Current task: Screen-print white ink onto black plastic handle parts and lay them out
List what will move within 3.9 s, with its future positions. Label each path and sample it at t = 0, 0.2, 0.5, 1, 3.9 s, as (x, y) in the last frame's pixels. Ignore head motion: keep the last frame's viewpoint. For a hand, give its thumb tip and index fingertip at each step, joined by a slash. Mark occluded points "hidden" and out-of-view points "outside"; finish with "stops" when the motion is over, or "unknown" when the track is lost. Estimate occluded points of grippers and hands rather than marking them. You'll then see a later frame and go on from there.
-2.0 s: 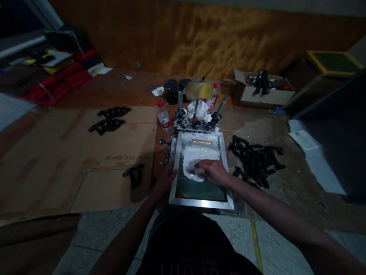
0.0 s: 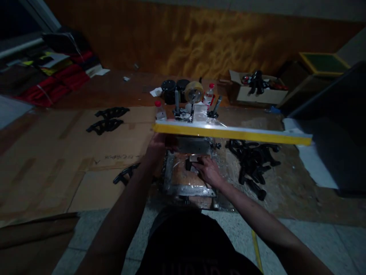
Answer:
aluminium printing screen frame: (212, 131) (205, 161) (198, 166) stops
small squeegee: (200, 113) (200, 113) (195, 143) (190, 161) (193, 140)
black plastic handle: (189, 164) hidden hidden hidden (123, 179)
left hand: (164, 126)/(173, 130) (166, 151)/(173, 151) (175, 169)/(172, 160) (175, 169)/(172, 162) (175, 166)/(172, 159)

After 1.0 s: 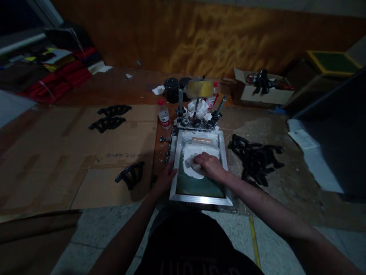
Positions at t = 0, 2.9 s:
small squeegee: (193, 162) (197, 140)
right hand: (200, 169)/(195, 168) (210, 141)/(213, 127)

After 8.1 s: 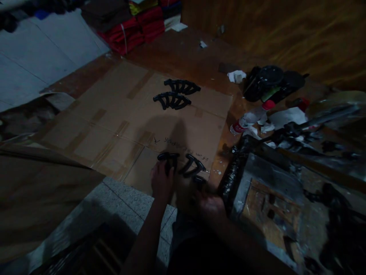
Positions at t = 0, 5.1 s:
black plastic handle: (173, 160) (179, 168)
black plastic handle: (165, 161) (176, 168)

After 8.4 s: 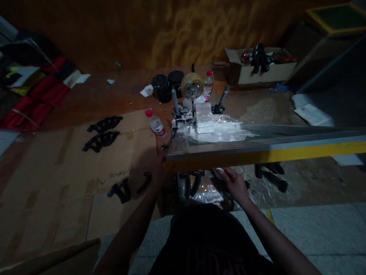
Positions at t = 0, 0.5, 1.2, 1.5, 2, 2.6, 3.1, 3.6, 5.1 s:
white wiping tissue: (220, 173) (202, 174) (193, 175) (197, 178) (193, 167) (189, 170) (187, 167) (195, 166) (224, 157)
left hand: (175, 161)/(173, 158) (187, 193)/(188, 186) (185, 193)/(188, 186) stops
right hand: (220, 171)/(215, 167) (206, 177)/(198, 173) (201, 184)/(192, 180) (203, 186)/(194, 181) (201, 172)/(190, 167) (195, 175)/(187, 172) (193, 173)/(185, 170) (197, 159)/(193, 159) (227, 156)/(232, 154)

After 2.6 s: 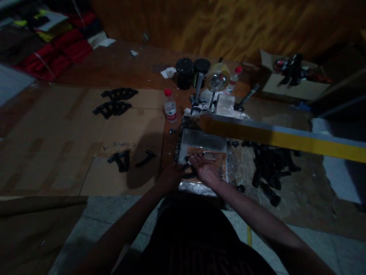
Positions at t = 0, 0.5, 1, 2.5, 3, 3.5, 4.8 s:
white wiping tissue: (190, 160) (190, 156) (198, 157) (229, 157) (189, 155) (186, 152) (186, 171)
black plastic handle: (126, 159) (126, 159) (126, 159) (126, 159) (126, 159) (128, 156) (181, 171)
right hand: (196, 166)/(188, 160) (194, 163)/(187, 159) (203, 151)/(198, 150) (233, 156)/(237, 155) (190, 151)/(196, 151) (186, 149)/(191, 150) (192, 179)/(181, 170)

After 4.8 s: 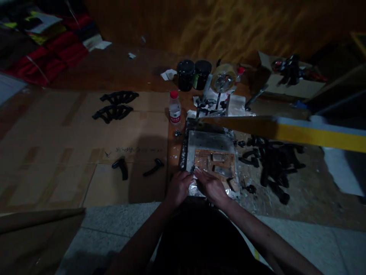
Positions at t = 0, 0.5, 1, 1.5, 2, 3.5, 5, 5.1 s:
white wiping tissue: (196, 174) (229, 188) (236, 177) (198, 165) (194, 167) (209, 162) (263, 179) (273, 178)
black plastic handle: (154, 167) (154, 167) (174, 169) (190, 170) (189, 173) hidden hidden hidden
black plastic handle: (190, 175) (202, 168) hidden hidden hidden hidden hidden hidden
black plastic handle: (122, 167) (122, 167) (122, 167) (122, 167) (122, 167) (185, 165) (220, 170) (237, 170)
left hand: (190, 180)/(195, 178) (202, 175)/(205, 170) unknown
right hand: (203, 182)/(191, 173) (232, 180)/(227, 179) (239, 174)/(235, 172) (204, 172)/(194, 165) (202, 177)/(191, 171) (212, 166)/(206, 161) (269, 177)/(262, 175) (279, 176)/(273, 173)

